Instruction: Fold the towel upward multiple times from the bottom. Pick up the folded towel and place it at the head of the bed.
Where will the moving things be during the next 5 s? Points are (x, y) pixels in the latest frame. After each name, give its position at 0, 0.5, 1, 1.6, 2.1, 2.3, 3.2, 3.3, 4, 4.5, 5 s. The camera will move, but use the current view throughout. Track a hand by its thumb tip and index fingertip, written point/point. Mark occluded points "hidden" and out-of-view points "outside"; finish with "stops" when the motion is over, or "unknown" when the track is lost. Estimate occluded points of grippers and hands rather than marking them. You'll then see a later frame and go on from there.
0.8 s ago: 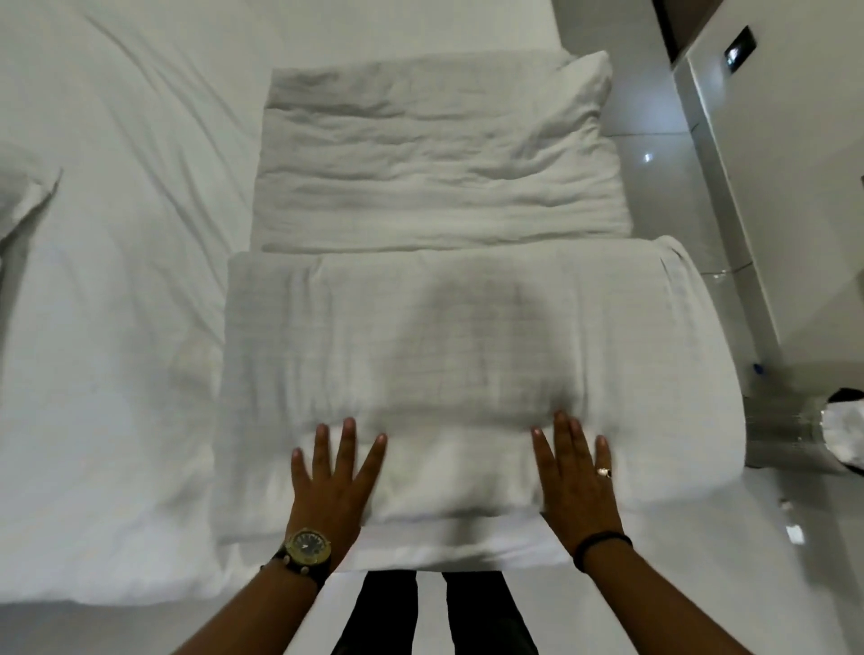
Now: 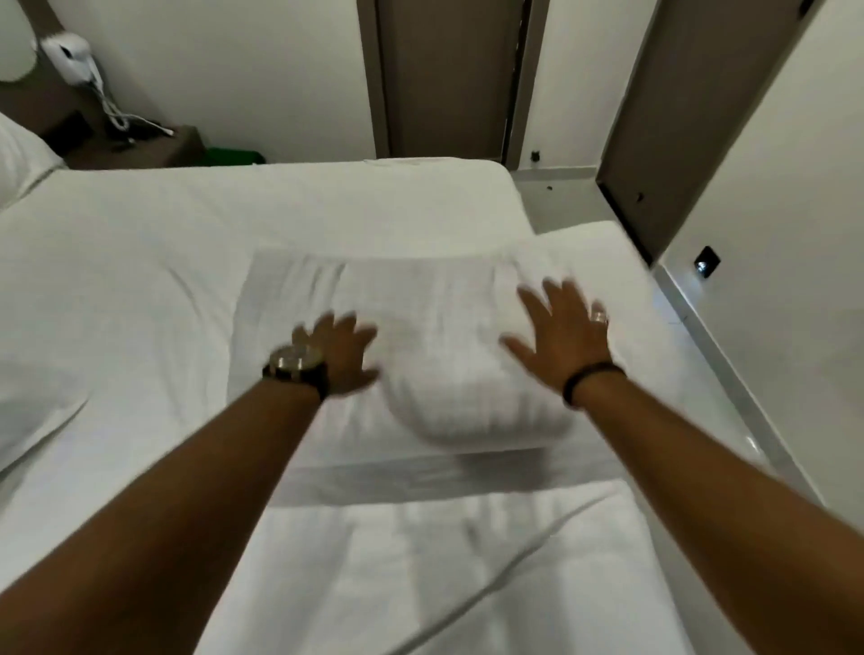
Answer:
large white towel: (445, 348) (456, 332) (453, 331) (453, 565) (441, 561) (439, 546) (515, 522) (508, 525) (446, 543) (454, 630) outside
left hand: (372, 383)/(368, 332) (357, 394)/(377, 365) (344, 388)/(365, 360) outside (353, 560)/(334, 486) (364, 549)/(342, 474) (461, 421)/(418, 408) (460, 431)/(419, 419) (323, 521)/(333, 527) (350, 636)/(350, 621) outside
right hand: (506, 347)/(527, 294) (519, 404)/(516, 370) (551, 394)/(540, 371) outside (604, 445)/(652, 420) (550, 417)/(587, 384) (552, 612)/(563, 645) (549, 621)/(537, 630) (591, 522)/(581, 515) (556, 602)/(559, 589) outside/(583, 645)

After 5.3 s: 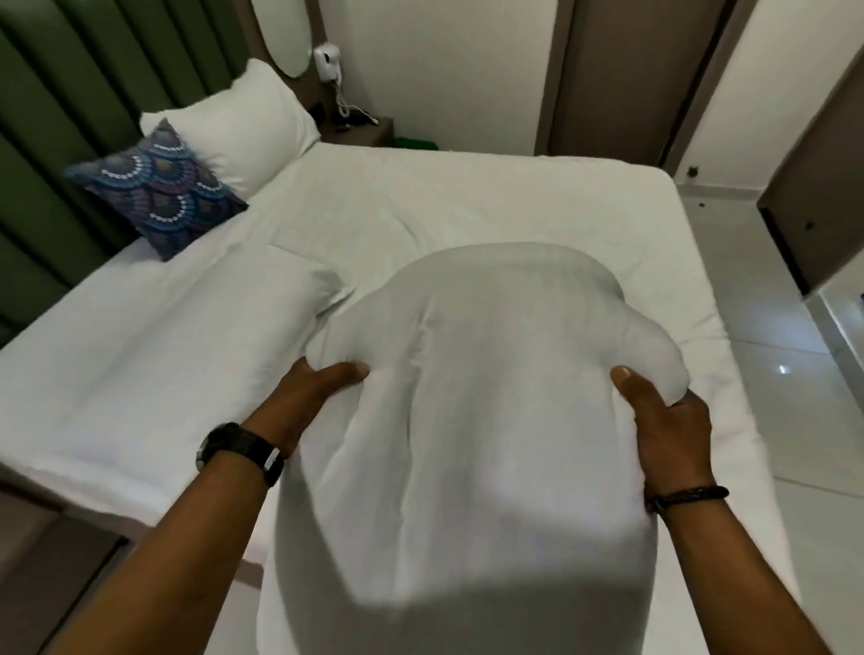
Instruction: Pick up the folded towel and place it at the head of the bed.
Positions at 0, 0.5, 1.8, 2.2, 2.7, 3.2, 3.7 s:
large white towel: (479, 439) (129, 398) (56, 318) (62, 335) (48, 309) stops
white pillow: (189, 371) (189, 371) (189, 371) (189, 371) (189, 371) (247, 384) (172, 315)
left hand: (370, 374)/(367, 351) outside outside outside (100, 305)/(114, 304) (161, 317)/(162, 339) (51, 231)/(78, 254)
right hand: (616, 372)/(625, 361) (199, 270)/(211, 262) (70, 310)/(117, 326) (69, 312)/(114, 322) (192, 299)/(227, 309) (232, 331)/(258, 357) (124, 240)/(160, 250)

